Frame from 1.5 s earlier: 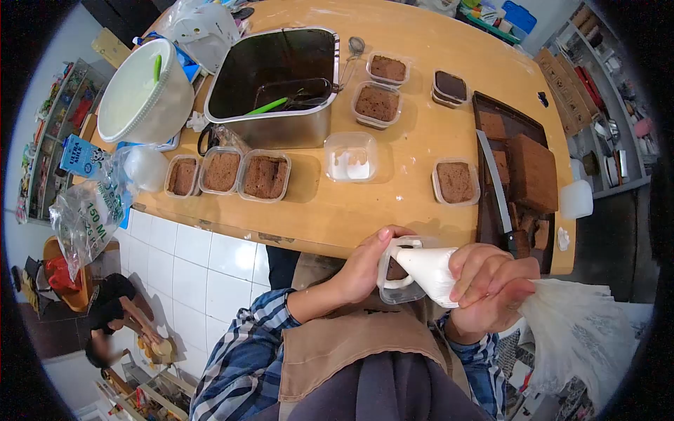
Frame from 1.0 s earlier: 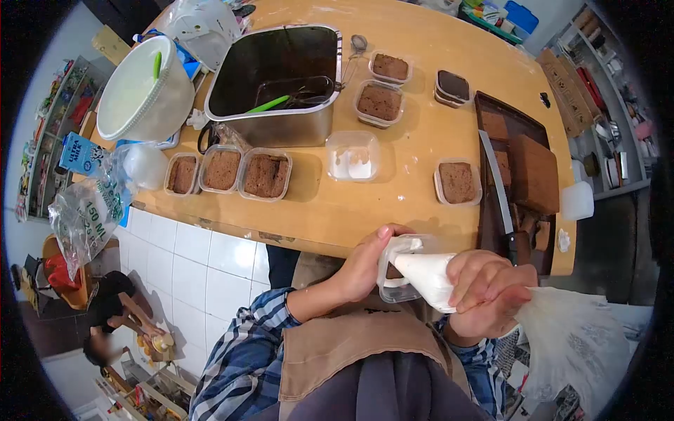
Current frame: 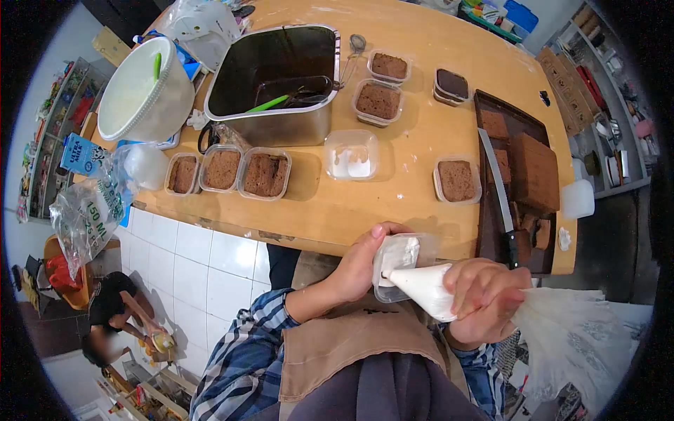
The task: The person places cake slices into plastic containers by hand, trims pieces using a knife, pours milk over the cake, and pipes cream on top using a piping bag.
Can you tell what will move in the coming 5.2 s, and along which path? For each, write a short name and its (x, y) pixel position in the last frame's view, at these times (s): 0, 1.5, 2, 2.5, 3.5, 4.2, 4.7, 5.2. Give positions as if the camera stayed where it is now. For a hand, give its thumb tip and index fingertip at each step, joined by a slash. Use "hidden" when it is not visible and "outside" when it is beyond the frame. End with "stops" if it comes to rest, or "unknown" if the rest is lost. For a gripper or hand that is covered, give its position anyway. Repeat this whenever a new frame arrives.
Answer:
clear square plastic container of cake and cream: (402, 267) (399, 267) (399, 260) (400, 260) (419, 249) (430, 259) (429, 262) (427, 264)
piping bag of white cream: (470, 293) (485, 284) (482, 276) (472, 279) (510, 272) (503, 271) (499, 275) (496, 283)
left hand: (371, 221)/(409, 233) (371, 216)/(413, 234) (371, 217)/(402, 228) (373, 221)/(402, 228) (395, 251)/(406, 211) (420, 297)/(416, 222) (417, 302)/(415, 225) (413, 304)/(414, 225)
right hand: (523, 302)/(486, 295) (552, 275)/(506, 281) (529, 271)/(494, 274) (475, 278)/(471, 270) (581, 296)/(548, 289) (573, 287)/(537, 285) (571, 295)/(531, 283) (572, 294)/(532, 287)

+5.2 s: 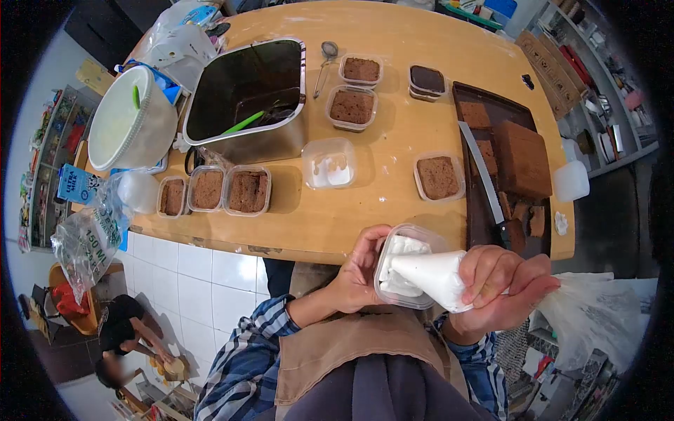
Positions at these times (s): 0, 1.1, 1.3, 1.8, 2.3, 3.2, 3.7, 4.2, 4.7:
clear square plastic container of cake and cream: (409, 266) (403, 273) (403, 276) (401, 284) (390, 277) (400, 259) (410, 271) stops
piping bag of white cream: (476, 282) (478, 292) (472, 292) (478, 287) (470, 290) (509, 258) (492, 253) (488, 254) (481, 261)
left hand: (397, 307)/(393, 228) (384, 307)/(398, 232) (385, 311)/(402, 234) (371, 298)/(409, 241) (359, 239)/(402, 250) (372, 228)/(411, 254) (387, 236)/(418, 244) (393, 241)/(425, 263) (391, 238)/(423, 268)
right hand: (561, 288)/(515, 284) (566, 296)/(518, 293) (563, 290)/(511, 297) (567, 285)/(518, 291) (546, 316)/(498, 299) (562, 228)/(538, 254) (546, 221)/(519, 251) (544, 225)/(517, 251) (539, 226)/(512, 253)

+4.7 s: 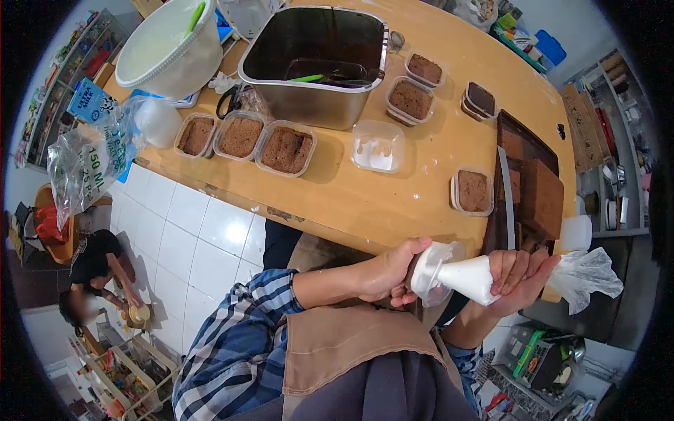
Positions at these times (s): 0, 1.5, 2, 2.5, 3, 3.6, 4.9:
left hand: (427, 235)/(445, 272) (422, 230)/(448, 267) (423, 226)/(446, 268) (421, 222)/(444, 269) (419, 217)/(436, 273) (421, 220)/(445, 262) (418, 216)/(430, 272)
right hand: (557, 259)/(533, 276) (550, 249)/(528, 267) (555, 257)/(532, 276) (551, 261)/(528, 278) (556, 262)/(532, 280) (548, 250)/(527, 270) (550, 246)/(526, 261)

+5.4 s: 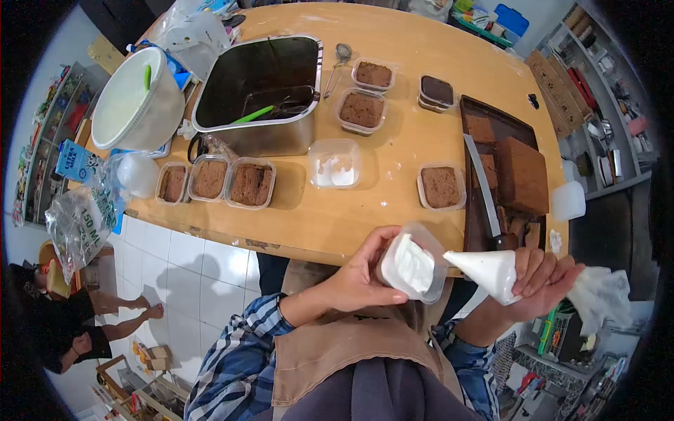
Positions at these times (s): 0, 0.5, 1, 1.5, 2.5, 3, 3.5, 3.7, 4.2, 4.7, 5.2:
clear square plastic container of cake and cream: (413, 264) (414, 266) (416, 270) (416, 270) (409, 265) (404, 262) (369, 247) (315, 235) stops
piping bag of white cream: (521, 277) (489, 299) (483, 295) (473, 303) (492, 291) (485, 291) (534, 254) (505, 220) (459, 181) (433, 149) (581, 220)
left hand: (404, 293)/(407, 231) (425, 292)/(397, 242) (425, 293)/(398, 250) (426, 292)/(399, 249) (420, 281)/(394, 246) (415, 276)/(386, 246) (390, 272)/(348, 222) (347, 253)/(294, 213) (338, 262)/(293, 217) (337, 258)/(292, 217) (338, 256)/(292, 214)
right hand: (581, 269)/(558, 282) (547, 335)/(511, 322) (542, 328)/(502, 314) (535, 339)/(496, 322) (552, 299)/(511, 298) (528, 305)/(501, 295) (589, 235)/(566, 253) (545, 180)/(531, 199) (477, 115)/(470, 142) (441, 104)/(436, 116) (582, 190)/(577, 196)

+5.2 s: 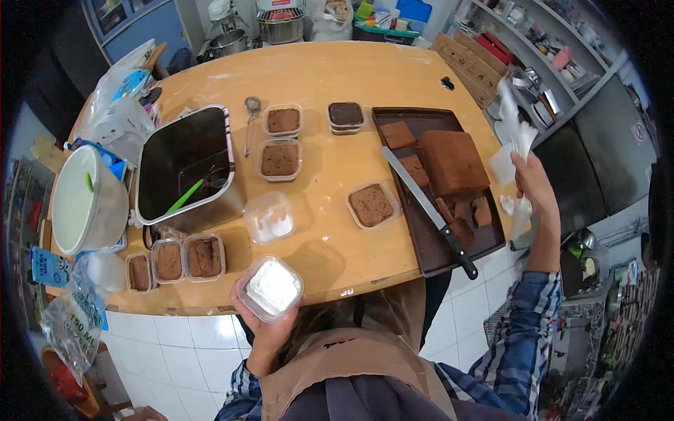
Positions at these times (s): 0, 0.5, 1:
clear square plastic container of cake and cream: (270, 288) (275, 286) (303, 279)
piping bag of white cream: (521, 179) (495, 176) hidden
left hand: (298, 298)/(246, 274) (303, 296)/(251, 272) (325, 295)/(277, 261)
right hand: (513, 152)/(510, 159) (491, 175)/(498, 179) (469, 143)/(472, 141)

